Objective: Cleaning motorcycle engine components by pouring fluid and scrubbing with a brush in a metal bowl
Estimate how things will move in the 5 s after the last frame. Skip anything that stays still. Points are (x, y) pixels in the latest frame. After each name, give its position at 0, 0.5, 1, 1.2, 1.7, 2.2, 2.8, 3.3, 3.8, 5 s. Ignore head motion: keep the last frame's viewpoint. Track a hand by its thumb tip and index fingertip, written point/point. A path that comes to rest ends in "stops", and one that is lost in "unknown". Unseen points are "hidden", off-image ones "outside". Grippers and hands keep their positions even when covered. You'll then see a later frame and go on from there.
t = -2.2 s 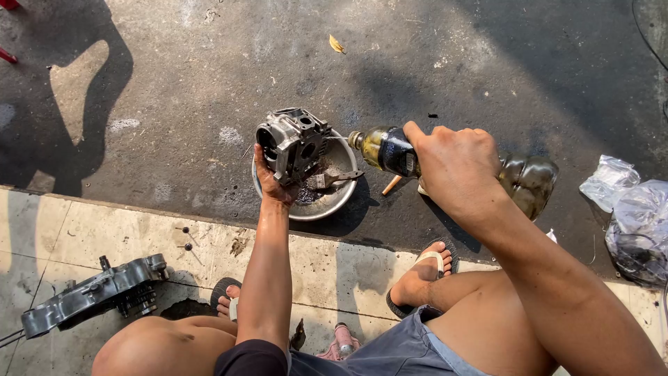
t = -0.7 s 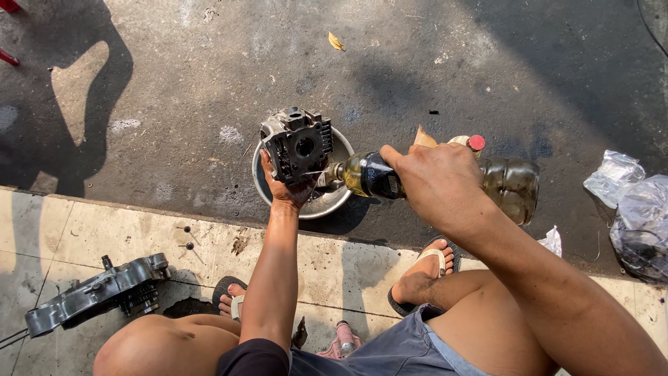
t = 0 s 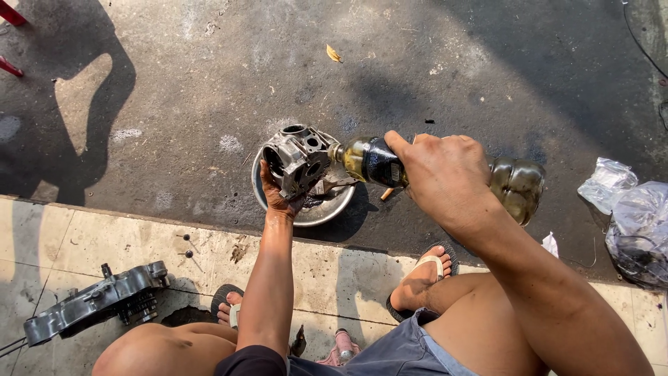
finned metal cylinder head: (296, 160) (301, 162) (303, 167) (293, 166) (314, 166) (326, 159) (335, 164) (332, 169) (336, 172) (331, 169)
plastic bottle with dark label: (438, 173) (453, 168) (464, 175) (460, 182) (459, 175) (468, 178) (449, 191) (429, 191) (423, 179) (417, 186)
left hand: (261, 159)/(282, 151) (268, 167)/(281, 158) (275, 164)/(286, 154) (280, 163)/(286, 150) (295, 164)/(289, 145) (352, 184)/(308, 154) (349, 194)/(329, 157) (337, 194)/(332, 158) (335, 186)/(336, 181) (338, 198)/(322, 155)
right hand: (420, 184)/(396, 139) (437, 170)/(410, 134) (442, 191)/(426, 143) (437, 198)/(416, 146) (440, 188)/(423, 138) (448, 194)/(433, 141) (429, 197)/(411, 156) (419, 184)/(394, 161) (410, 169)/(382, 155) (406, 180)/(378, 160)

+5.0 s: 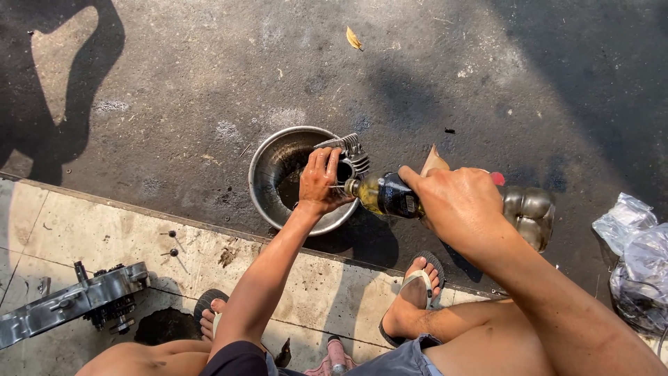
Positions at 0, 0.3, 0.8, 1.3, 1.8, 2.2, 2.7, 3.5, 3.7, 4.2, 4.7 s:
finned metal cylinder head: (347, 163) (340, 157) (331, 153) (330, 150) (333, 151) (326, 145) (327, 147) (322, 160) (322, 160) (319, 156) (305, 146)
plastic bottle with dark label: (451, 204) (458, 204) (458, 202) (466, 194) (488, 193) (493, 184) (479, 193) (492, 189) (486, 192) (477, 189) (473, 195)
left hand: (351, 194)/(339, 148) (352, 184)/(325, 143) (346, 168)/(311, 147) (310, 148)/(320, 150) (319, 158)/(312, 141) (328, 162)/(295, 136) (343, 171)/(302, 138) (284, 156)/(319, 143) (283, 156)/(319, 143) (284, 155)/(315, 142) (272, 153)/(288, 135)
right hand: (439, 196)/(409, 169) (445, 201)/(421, 176) (444, 204)/(418, 171) (447, 200)/(430, 163) (461, 207)/(448, 153) (471, 198)/(460, 142) (457, 202)/(439, 150) (467, 203)/(457, 145) (461, 206)/(451, 149) (456, 196)/(437, 144) (464, 181)/(423, 146)

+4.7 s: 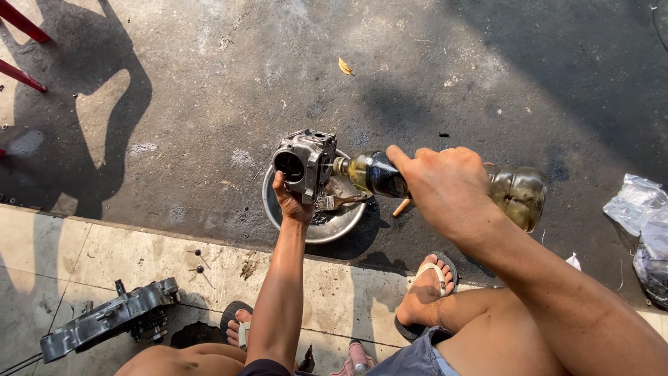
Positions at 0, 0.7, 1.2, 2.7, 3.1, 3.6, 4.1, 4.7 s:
finned metal cylinder head: (304, 165) (308, 157) (300, 160) (313, 172) (314, 170) (295, 169) (289, 168) (293, 161)
plastic bottle with dark label: (439, 183) (432, 178) (439, 180) (450, 186) (463, 192) (458, 198) (446, 213) (437, 204)
left hand: (274, 172)/(289, 157) (309, 168)/(282, 149) (319, 162)/(280, 154) (279, 168)/(310, 158) (277, 168)/(312, 160) (274, 169)/(305, 159) (280, 171)/(304, 161) (287, 168)/(308, 162)
right hand: (432, 172)/(390, 144) (423, 170)/(386, 138) (426, 172)/(401, 149) (443, 173)/(406, 147) (456, 176)/(414, 147) (449, 185)/(413, 158) (433, 199)/(398, 178) (423, 200)/(398, 175)

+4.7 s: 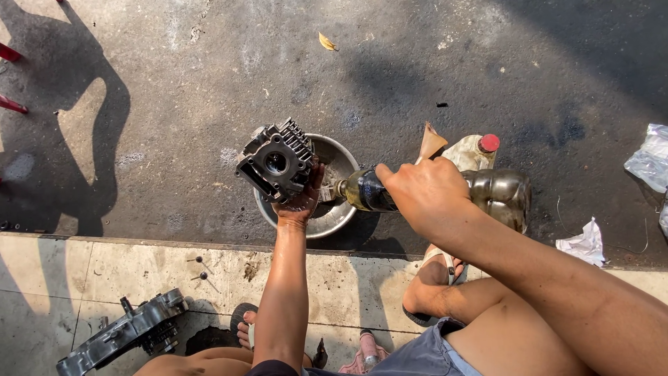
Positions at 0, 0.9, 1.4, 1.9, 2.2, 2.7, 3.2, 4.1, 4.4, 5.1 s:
finned metal cylinder head: (277, 162) (292, 180) (298, 180) (309, 178) (316, 174) (328, 177) (330, 177) (330, 178) (323, 168) (301, 129)
plastic bottle with dark label: (434, 195) (459, 169) (471, 170) (481, 166) (480, 164) (471, 156) (470, 160) (463, 165) (452, 167) (448, 180)
left hand: (271, 170)/(293, 160) (286, 205)/(307, 195) (286, 214)/(307, 202) (285, 177)/(304, 166) (283, 180)/(300, 169) (311, 189)/(306, 162) (316, 191)/(304, 161) (303, 174)/(310, 159) (288, 168)/(313, 160) (306, 156)/(272, 142)
right hand: (419, 192)/(387, 167) (448, 162)/(415, 138) (454, 164)/(425, 146) (454, 176)/(433, 143) (451, 157)/(430, 143) (452, 138)/(427, 129) (453, 143)/(428, 132) (442, 169)/(416, 138) (433, 184)/(407, 134) (428, 202)/(400, 143)

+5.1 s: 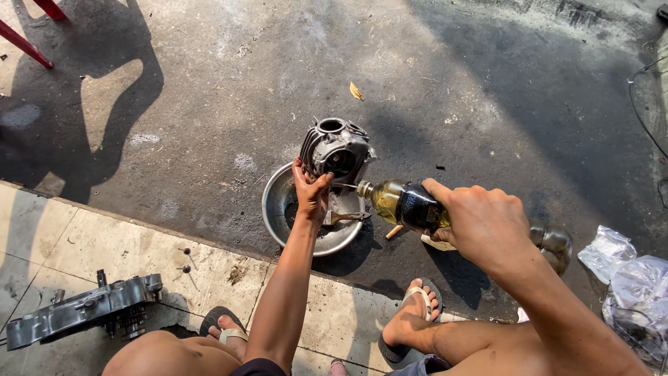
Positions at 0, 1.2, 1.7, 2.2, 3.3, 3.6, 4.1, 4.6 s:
finned metal cylinder head: (336, 151) (358, 186) (365, 189) (362, 190) (335, 193) (324, 180) (309, 175) (312, 179)
plastic bottle with dark label: (463, 220) (483, 203) (490, 212) (485, 209) (499, 211) (498, 207) (481, 200) (457, 207)
left hand: (335, 175)/(306, 156) (358, 215)/(353, 184) (357, 209)/(369, 199) (354, 223)/(367, 194) (302, 188)/(318, 180) (306, 176)/(331, 168) (281, 177)/(310, 165) (276, 178)/(307, 168)
right hand: (442, 235)/(430, 181) (453, 212)/(443, 172) (468, 204)/(440, 186) (462, 203)/(445, 200) (476, 205)/(445, 179) (465, 213)/(445, 180) (452, 204)/(432, 164) (440, 204)/(413, 181)

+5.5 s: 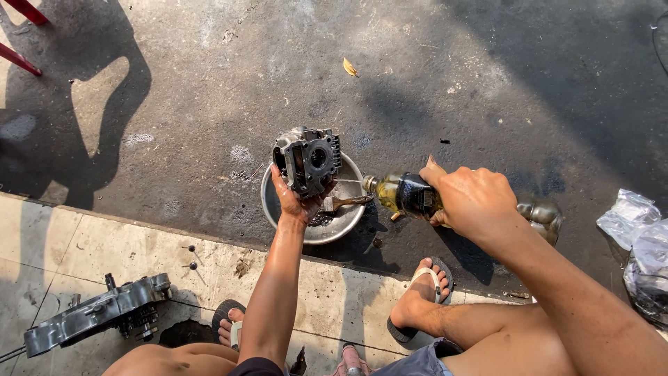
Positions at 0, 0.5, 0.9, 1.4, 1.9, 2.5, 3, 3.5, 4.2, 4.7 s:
finned metal cylinder head: (307, 162) (308, 165) (308, 155) (308, 161) (308, 161) (292, 169) (276, 158) (192, 166) (131, 237) hidden
plastic bottle with dark label: (460, 205) (465, 208) (473, 206) (478, 193) (498, 196) (517, 228) (468, 213) stops
left hand: (269, 163)/(305, 149) (275, 169)/(295, 157) (299, 165)/(279, 159) (325, 171)/(279, 157) (329, 175)/(279, 154) (310, 179)/(267, 167) (300, 167)/(256, 163) (194, 162)/(150, 172) (151, 225)/(82, 247) unknown
right hand: (437, 222)/(429, 175) (435, 218)/(426, 166) (442, 216)/(436, 162) (454, 202)/(440, 156) (494, 215)/(515, 166) (508, 237)/(537, 241) unknown

